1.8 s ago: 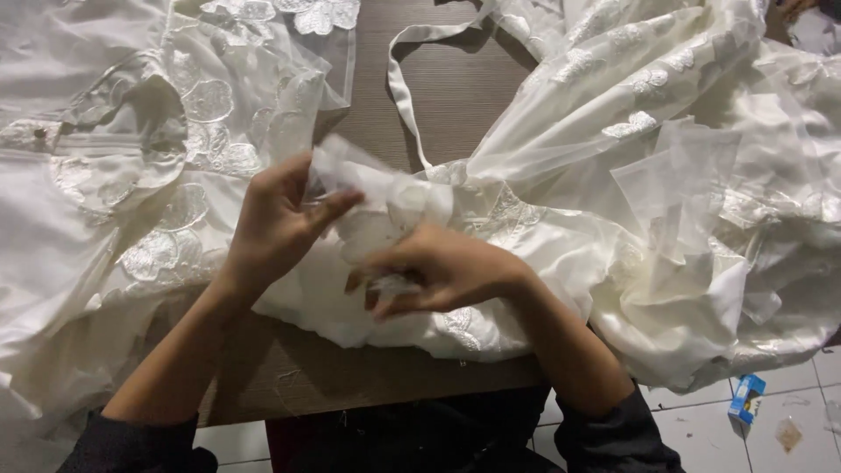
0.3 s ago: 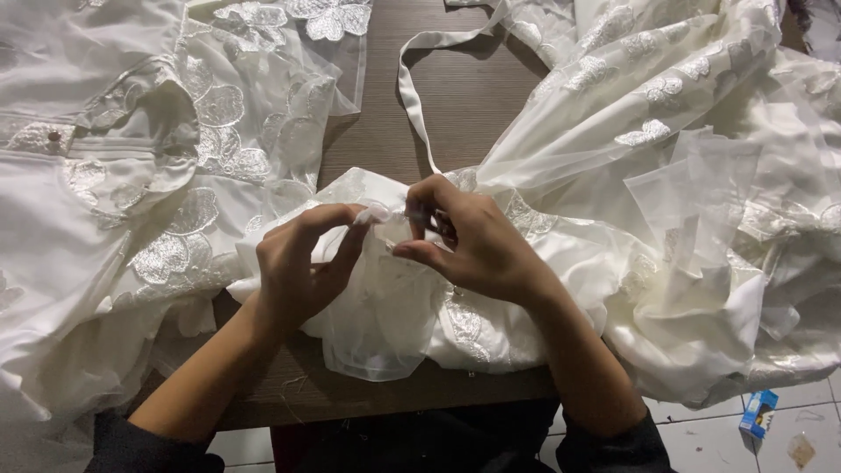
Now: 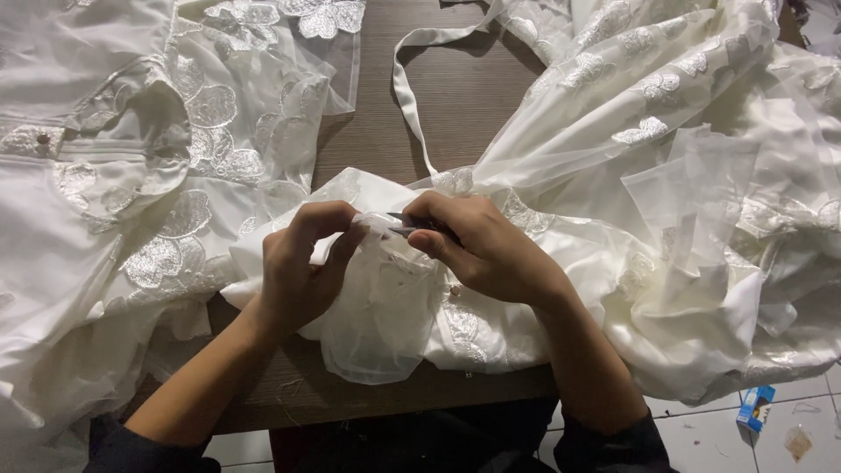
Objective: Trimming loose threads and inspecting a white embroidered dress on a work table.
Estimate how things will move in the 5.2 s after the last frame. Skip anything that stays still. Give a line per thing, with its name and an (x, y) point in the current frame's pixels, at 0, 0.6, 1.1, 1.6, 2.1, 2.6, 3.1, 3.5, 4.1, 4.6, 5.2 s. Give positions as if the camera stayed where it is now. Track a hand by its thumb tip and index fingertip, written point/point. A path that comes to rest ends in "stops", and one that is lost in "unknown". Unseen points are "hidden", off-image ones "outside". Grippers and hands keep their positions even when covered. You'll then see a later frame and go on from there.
white embroidered dress: (489, 256) (488, 252) (489, 253) (489, 252) (489, 253) (486, 264) (483, 273) (548, 296) (540, 254) (550, 139) (517, 122)
dark metal thread snips: (413, 225) (396, 237) (392, 232) (391, 234) (389, 228) (618, 199) (670, 351) hidden hidden hidden hidden
left hand: (351, 227)/(351, 218) (367, 244)/(371, 233) (366, 242)/(369, 229) (362, 238)/(364, 226) (362, 240)/(362, 225) unknown
right hand: (411, 231)/(404, 229) (398, 237)/(394, 245) (399, 230)/(393, 242) (398, 233)/(394, 243) (399, 231)/(395, 243) (557, 221)/(601, 155) (621, 368)/(628, 329) outside (786, 251)/(803, 243) (757, 130)/(770, 136) (580, 217)/(575, 193)

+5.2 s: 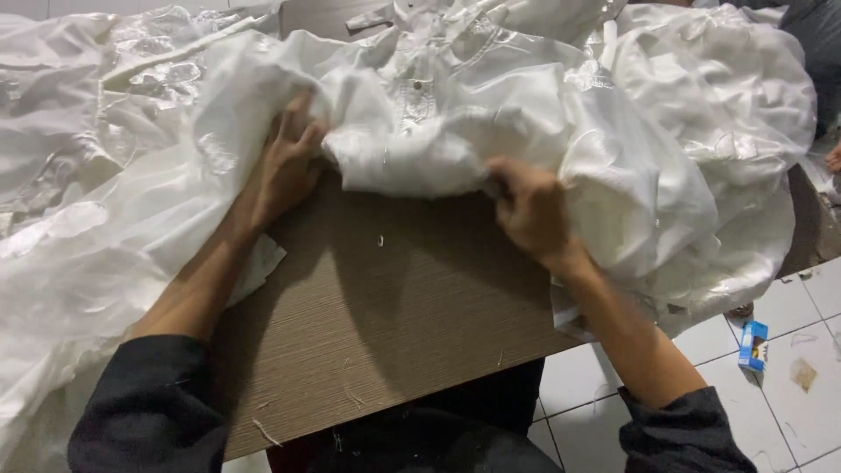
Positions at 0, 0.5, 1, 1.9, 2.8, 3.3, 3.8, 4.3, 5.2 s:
white embroidered dress: (420, 125) (404, 160) (399, 204) (373, 204) (399, 216) (396, 197) (398, 216) (397, 211) (404, 206)
dark metal thread snips: hidden hidden (558, 218) (529, 228) hidden hidden (481, 168) (468, 185) (452, 181)
left hand: (339, 155)/(318, 128) (193, 53)/(165, 72) (386, 294)/(336, 227) (263, 194)/(253, 192) (339, 198)/(333, 203) (352, 165)/(353, 198) (356, 206)/(375, 212) (432, 229)/(439, 209) (421, 166)/(405, 157)
right hand: (498, 197)/(486, 177) (707, 64)/(729, 50) (510, 233)/(531, 199) (487, 231)/(506, 201) (497, 172)/(530, 174) (531, 138)/(525, 167) (447, 158)/(469, 157) (445, 172)/(454, 180) (449, 198)/(459, 183)

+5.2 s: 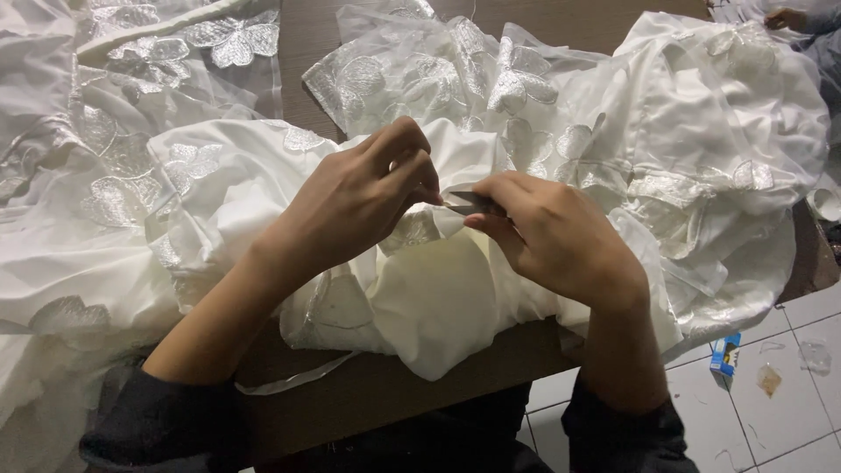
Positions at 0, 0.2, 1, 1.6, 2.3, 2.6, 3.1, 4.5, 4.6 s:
white embroidered dress: (420, 230) (414, 231) (407, 231) (407, 248) (403, 252) stops
dark metal thread snips: (473, 204) (459, 211) (450, 204) (485, 219) (442, 213) (430, 241) (409, 256) (394, 259) (395, 258)
left hand: (441, 187)/(426, 177) (443, 185)/(420, 178) (429, 183)/(411, 187) (421, 328)/(386, 326) (376, 244)/(362, 239) (371, 248)/(355, 245) (367, 255)/(368, 244) (369, 261)/(365, 247) (374, 257)/(365, 247)
right hand: (469, 223)/(479, 206) (453, 228)/(468, 215) (453, 213)/(467, 215) (445, 255)/(446, 192) (418, 228)/(435, 190) (416, 262)/(438, 233) (412, 275)/(427, 257) (400, 268)/(414, 264) (400, 268)/(412, 264)

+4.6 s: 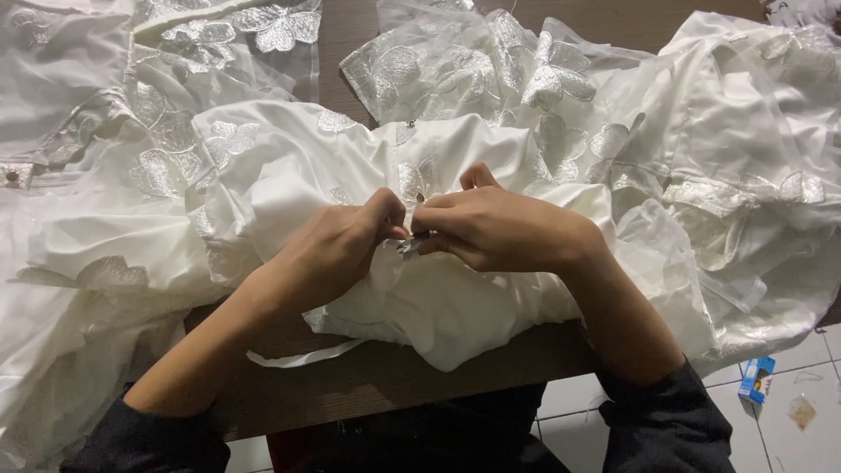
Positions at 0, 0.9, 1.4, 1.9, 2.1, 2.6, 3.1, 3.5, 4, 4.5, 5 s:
white embroidered dress: (423, 236) (425, 233) (429, 238) (425, 239) (426, 239) (427, 239) (427, 238) (438, 260) (430, 205) (418, 212) (412, 209)
dark metal thread snips: (418, 242) (436, 210) (448, 237) (422, 237) (424, 234) (421, 232) (494, 250) (489, 341) (535, 254) (520, 223) (420, 385)
left hand: (398, 240)/(389, 228) (372, 470)/(319, 458) (400, 247)/(402, 241) (406, 235)/(412, 242) (404, 229)/(409, 240) (401, 219)/(410, 235) (409, 252)/(407, 241) (400, 301)/(386, 307) (308, 115)/(339, 110) (380, 218)/(383, 214) (380, 217)/(390, 192)
right hand: (423, 251)/(434, 249) (446, 216)/(445, 223) (445, 250)/(455, 229) (423, 243)/(451, 232) (419, 235)/(457, 230) (418, 241)/(447, 225) (469, 242)/(487, 239) (497, 289)/(490, 304) (545, 226)/(544, 220) (469, 237)/(503, 181) (407, 368)/(396, 342)

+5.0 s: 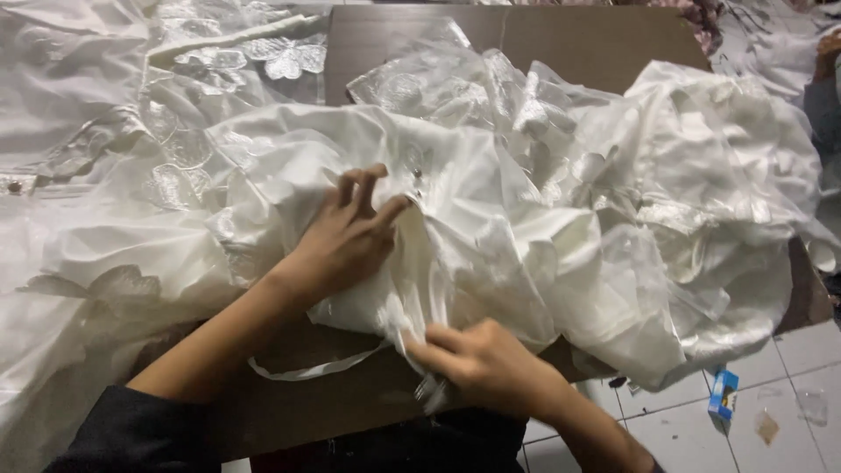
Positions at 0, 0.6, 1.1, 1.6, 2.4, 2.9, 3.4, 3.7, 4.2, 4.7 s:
white embroidered dress: (420, 223) (412, 234) (414, 235) (411, 232) (410, 231) (414, 228) (418, 231) (416, 227) (408, 237) (405, 244)
dark metal thread snips: (434, 388) (447, 265) (446, 276) (416, 258) (410, 265) (428, 252) (426, 343) (418, 362) (446, 293) (445, 322)
left hand: (389, 232)/(401, 208) (415, 296)/(395, 251) (386, 262)/(386, 266) (393, 273)/(401, 280) (390, 271)/(397, 280) outside (427, 246)/(419, 223) (422, 194)/(408, 188) (396, 295)/(381, 282) (390, 293)/(394, 256)
right hand: (420, 371)/(409, 347) (429, 266)/(424, 248) (428, 288)/(439, 270) (416, 269)/(426, 251) (411, 272)/(418, 262) (426, 266)/(435, 250) (426, 332)/(411, 313) (429, 346)/(407, 339) (442, 288)/(420, 260) (448, 313)/(438, 303)

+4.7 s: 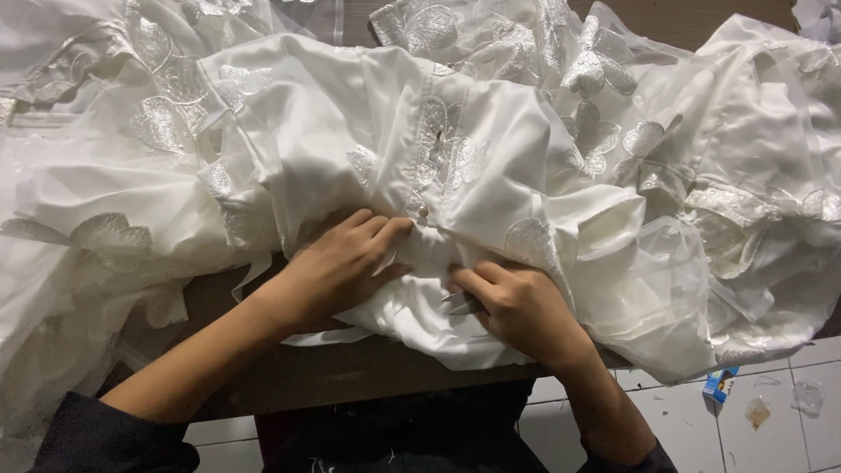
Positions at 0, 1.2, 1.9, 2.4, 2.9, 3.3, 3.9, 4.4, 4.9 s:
dark metal thread snips: (461, 304) (467, 310) (435, 293) (451, 291) (405, 304) (400, 307) (404, 299) (405, 287) (414, 278)
left hand: (404, 267)/(412, 227) (373, 423)/(366, 439) (412, 349)/(383, 313) (378, 303)/(376, 306) (371, 305)/(355, 321) (367, 303)/(348, 322) (367, 308)/(358, 315) (366, 312)/(359, 318) (366, 407)/(372, 411)
right hand: (465, 294)/(455, 283) (441, 325)/(458, 306) (425, 313)/(452, 298) (447, 306)/(465, 287) (394, 321)/(433, 318) (393, 322)/(428, 325) (394, 314)/(434, 319) (393, 302)/(433, 304) (405, 297)/(437, 289)

